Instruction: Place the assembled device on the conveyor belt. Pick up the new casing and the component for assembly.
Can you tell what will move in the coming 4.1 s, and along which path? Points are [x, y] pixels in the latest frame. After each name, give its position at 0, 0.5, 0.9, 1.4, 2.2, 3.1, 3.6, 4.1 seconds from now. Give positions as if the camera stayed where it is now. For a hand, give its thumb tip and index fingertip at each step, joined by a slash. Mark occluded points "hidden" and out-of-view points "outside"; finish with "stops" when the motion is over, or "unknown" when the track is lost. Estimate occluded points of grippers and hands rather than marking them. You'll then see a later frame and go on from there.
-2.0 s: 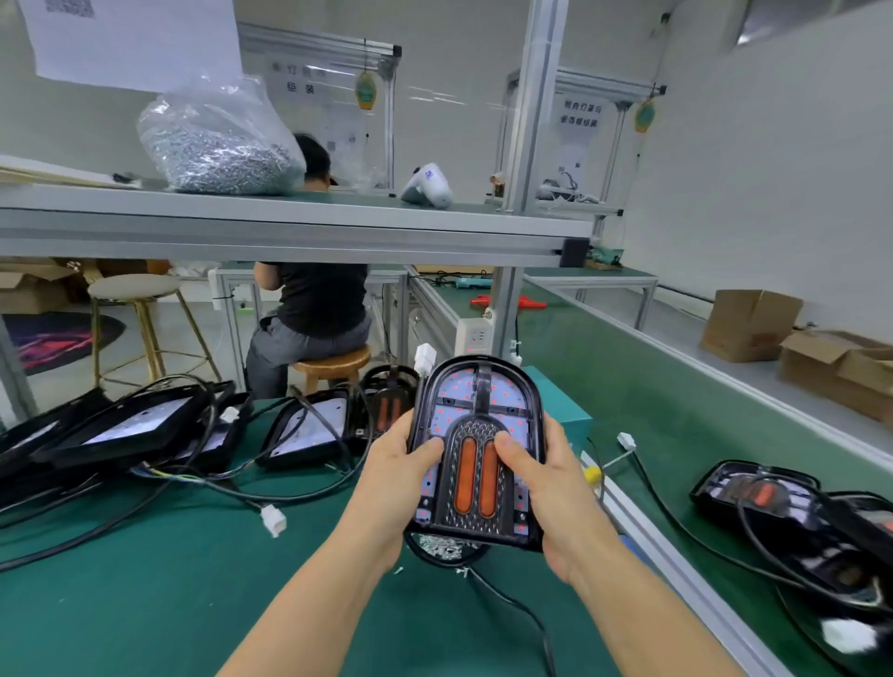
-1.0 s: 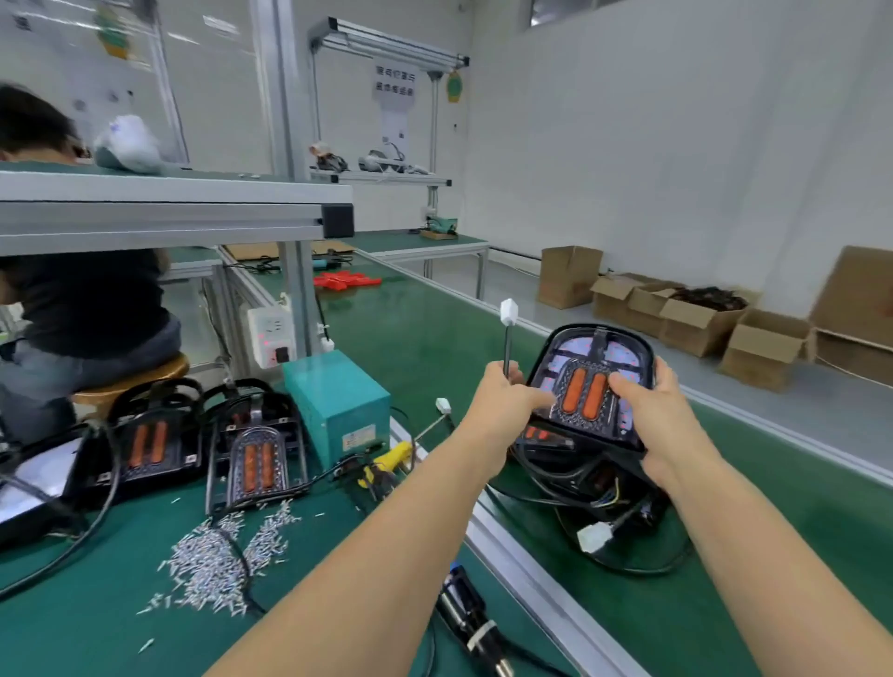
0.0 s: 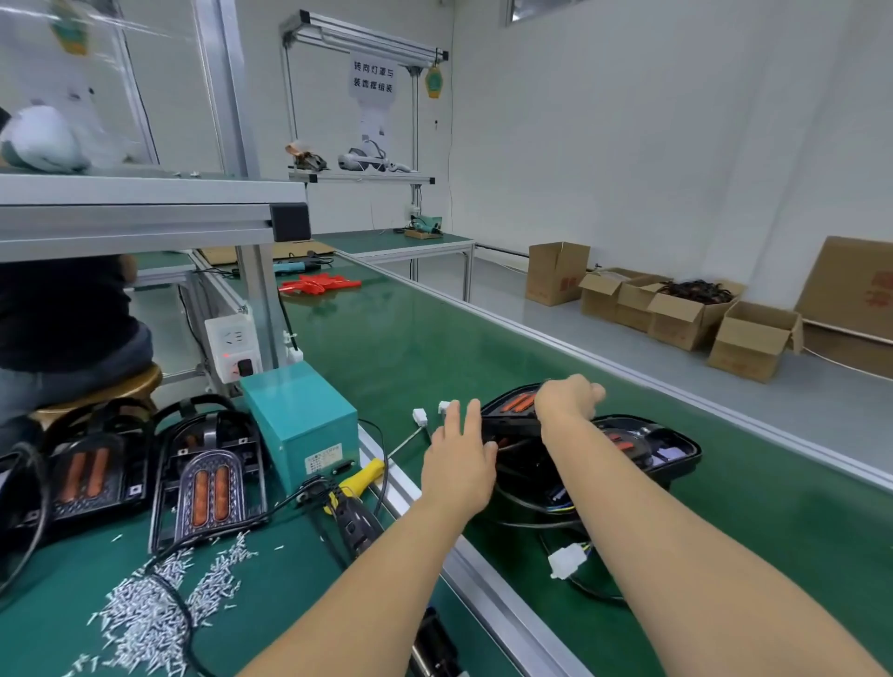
left hand: [491, 437]/[470, 397] [490, 455]/[482, 408] [419, 457]/[408, 416] [136, 566]/[115, 498] outside outside outside outside
right hand: [574, 395]/[588, 386] [503, 404]/[503, 418] [432, 407]/[429, 399] [144, 521]/[167, 475] outside outside outside outside

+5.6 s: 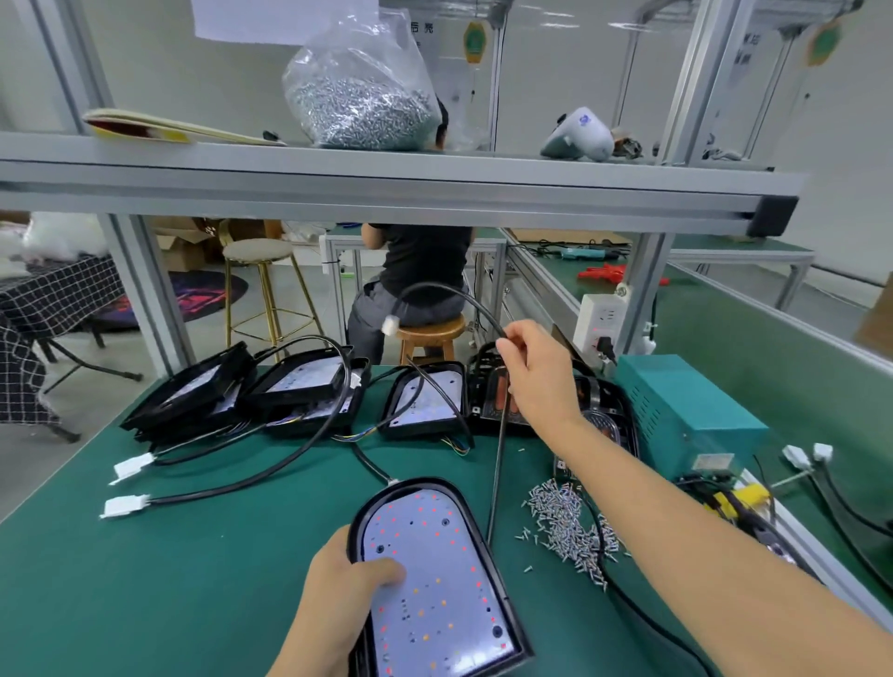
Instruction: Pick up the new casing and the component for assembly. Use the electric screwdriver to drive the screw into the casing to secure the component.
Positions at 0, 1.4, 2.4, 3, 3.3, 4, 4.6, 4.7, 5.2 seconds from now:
black casing with white LED board and cable: [433, 586] [428, 597] [427, 598] [415, 630] [410, 613] [402, 627] stops
black insert frame with two orange strips: [603, 426] [593, 359] [427, 607] [418, 643] [412, 618] [414, 659] stops
blue and black electric screwdriver: [774, 544] [774, 544] [774, 544] [774, 544] [774, 544] [843, 636] outside outside outside
left hand: [398, 581]/[396, 551] [377, 517]/[395, 530] [339, 517]/[404, 523] [363, 536]/[381, 532] [353, 559]/[342, 526] [533, 529]/[547, 532] [516, 545]/[532, 547] [514, 543]/[531, 544] [551, 561]/[541, 536]
right hand: [503, 337]/[503, 342] [582, 374]/[588, 408] outside [482, 584]/[481, 578] [610, 543]/[595, 523] [804, 655]/[833, 653] [857, 497]/[827, 450] [851, 480]/[817, 438] [836, 442]/[825, 398]

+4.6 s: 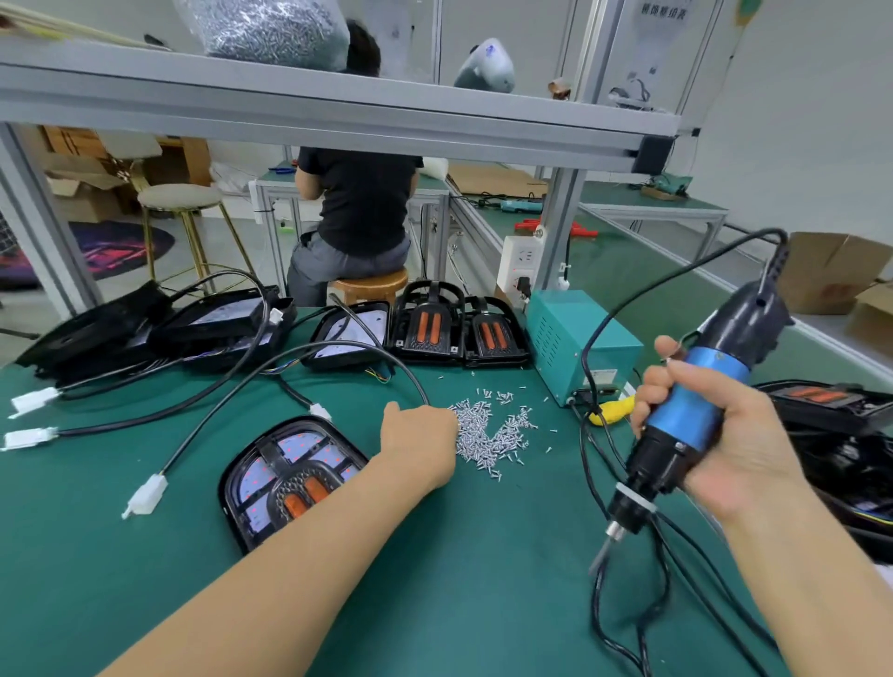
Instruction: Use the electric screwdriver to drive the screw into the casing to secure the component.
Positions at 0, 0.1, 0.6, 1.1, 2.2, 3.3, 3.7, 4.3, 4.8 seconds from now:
black casing with white LED board and cable: [300, 489] [300, 489] [300, 489] [300, 489] [300, 489] [327, 508] [339, 515] stops
black insert frame with two orange strips: [303, 493] [303, 493] [303, 493] [303, 493] [303, 493] [322, 509] [332, 518] [341, 510] [342, 509]
blue and black electric screwdriver: [698, 398] [688, 390] [654, 357] [440, 337] [416, 348] [406, 352] [340, 343] [283, 353] [282, 351]
small silver screw: hidden hidden [421, 428] [329, 449] [326, 449] [315, 450] [293, 445] [277, 456] [275, 456]
left hand: [426, 450]/[437, 448] [424, 448]/[436, 446] [431, 438]/[427, 421] [326, 459]/[339, 450] [324, 461]/[339, 449] [240, 452]/[214, 465] [253, 460]/[235, 476] [274, 474]/[271, 478] [273, 476]/[270, 477]
right hand: [667, 371]/[655, 341] [660, 356]/[646, 329] [636, 316]/[638, 287] [494, 287]/[507, 268] [474, 297]/[488, 276] [447, 316]/[469, 292] [379, 322]/[398, 297] [337, 342]/[355, 309] [333, 341]/[342, 329]

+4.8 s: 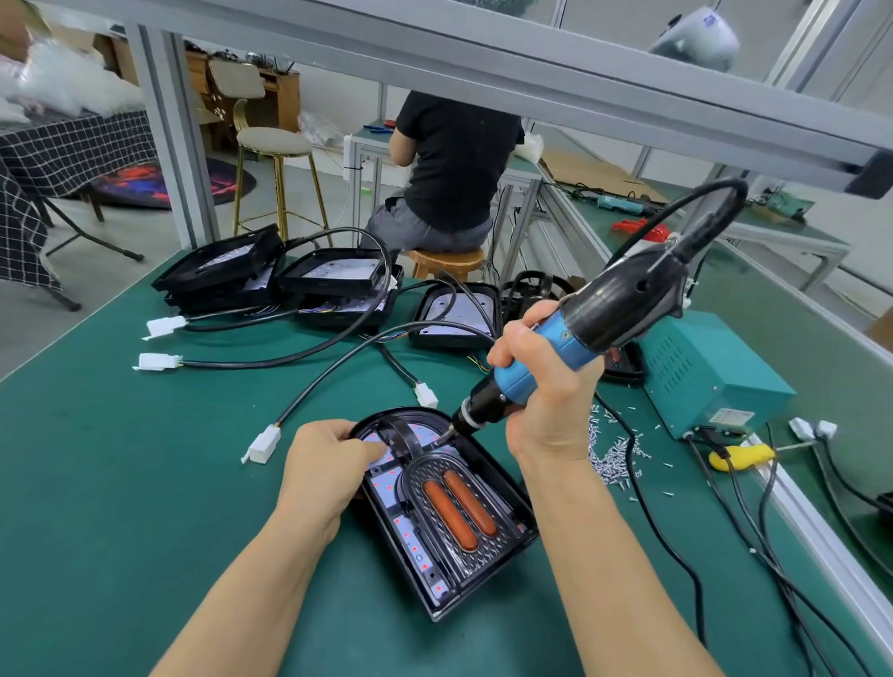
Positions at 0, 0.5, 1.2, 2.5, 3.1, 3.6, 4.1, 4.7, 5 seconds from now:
black casing with white LED board and cable: [441, 507] [438, 504] [440, 491] [444, 488] [444, 488] [444, 488] [444, 488] [447, 494] [432, 489]
black insert frame with two orange strips: [453, 505] [450, 503] [445, 493] [466, 514] [466, 514] [466, 514] [466, 514] [446, 491] [440, 486]
blue and black electric screwdriver: [544, 357] [559, 361] [829, 410] outside [840, 434] [811, 434] [804, 435] [779, 439] [653, 455]
small silver screw: hidden hidden hidden [569, 420] [509, 477] [497, 480] [493, 483] [486, 516] [440, 575]
left hand: [379, 451]/[377, 451] [378, 450]/[376, 451] [375, 405]/[375, 376] [561, 427]/[574, 427] [504, 498]/[517, 484] [494, 499]/[506, 487] [492, 497]/[503, 487] [382, 463]/[372, 447] [409, 496]/[348, 451]
right hand: [498, 332]/[524, 324] [522, 331]/[551, 302] [787, 363]/[826, 341] [869, 407]/outside [809, 375]/[829, 340] [771, 373]/[801, 336] [764, 376]/[791, 340] [735, 391]/[757, 351] [598, 420]/[621, 379]

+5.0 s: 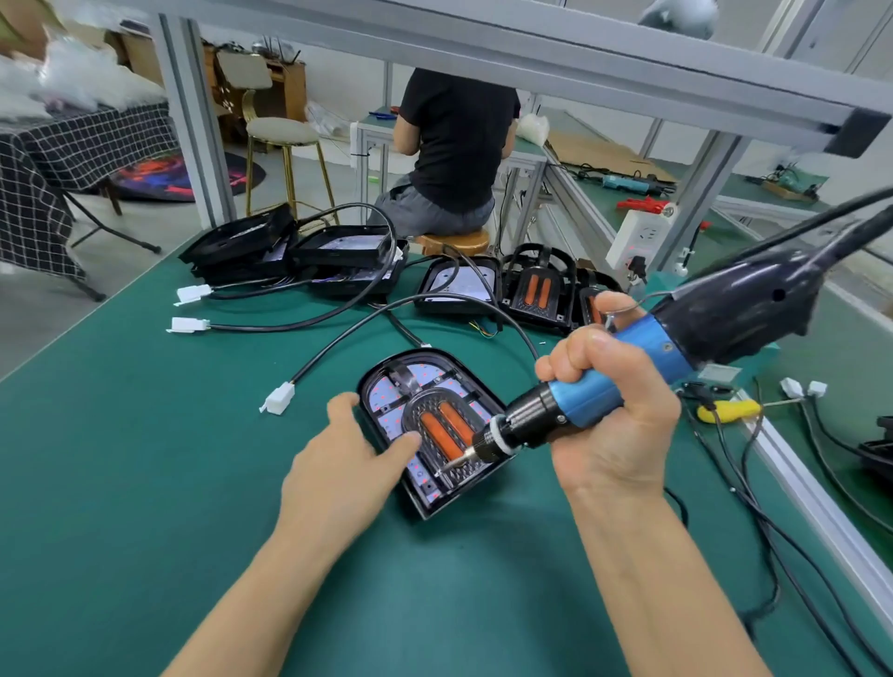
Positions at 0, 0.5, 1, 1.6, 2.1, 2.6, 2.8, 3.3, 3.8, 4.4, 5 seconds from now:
black casing with white LED board and cable: [435, 429] [433, 428] [430, 418] [433, 415] [438, 429] [452, 422] stops
black insert frame with two orange strips: [442, 427] [440, 427] [443, 418] [447, 415] [445, 428] [462, 426] stops
blue and black electric screwdriver: [618, 370] [560, 375] [565, 377] [584, 368] [611, 349] [797, 357] [855, 365] [865, 389] [825, 388] [864, 409] [882, 414]
small silver screw: [438, 473] hidden hidden hidden [450, 457] [548, 417] hidden hidden hidden hidden hidden
left hand: [414, 430]/[360, 395] [426, 439]/[381, 401] [439, 446]/[442, 445] [442, 447]/[468, 451] [409, 437]/[447, 443] [534, 426]/[573, 394] [590, 426]/[602, 410] [473, 380]/[442, 402] [488, 411]/[468, 438] [575, 400]/[578, 403] [570, 391]/[569, 402]
right hand: [572, 343]/[592, 308] [515, 355]/[527, 315] [521, 360]/[531, 318] [538, 352]/[548, 307] [563, 335]/[574, 286] [765, 319]/[785, 293] [822, 325]/[847, 300] [841, 356]/[857, 330] [794, 352]/[813, 325] [821, 371]/[849, 344] [836, 374]/[867, 349]

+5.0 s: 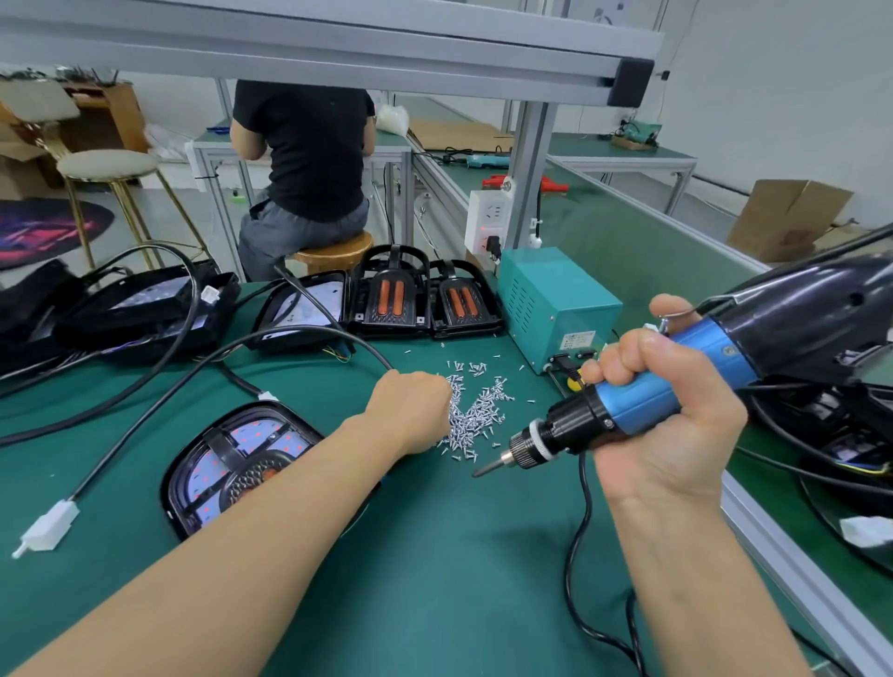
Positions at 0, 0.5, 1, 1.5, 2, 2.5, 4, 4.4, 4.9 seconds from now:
black casing with white LED board and cable: [258, 482] [258, 482] [258, 482] [258, 482] [261, 515] [242, 520] [247, 489] stops
black insert frame with two orange strips: [258, 480] [258, 480] [258, 480] [258, 480] [261, 513] [236, 521] [247, 490] stops
blue and black electric screwdriver: [674, 377] [676, 331] [490, 305] [308, 326] [188, 368] [166, 385] [626, 352] [633, 345] [612, 324]
small silver screw: hidden [361, 411] [239, 470] [158, 493] [138, 514] [138, 513] hidden hidden hidden
left hand: [433, 402]/[434, 414] [360, 429]/[366, 405] [232, 492]/[258, 468] [165, 500]/[173, 489] [164, 493]/[182, 490] [162, 497]/[179, 495] [431, 403]/[441, 406] [436, 385]/[450, 397] [366, 368]/[373, 353]
right hand: [629, 344]/[648, 311] [647, 291]/[666, 255] [456, 259]/[461, 214] [249, 302]/[267, 247] [134, 364]/[126, 318] [104, 377]/[114, 333] [570, 327]/[601, 285] [583, 319]/[610, 279] [567, 291]/[590, 252]

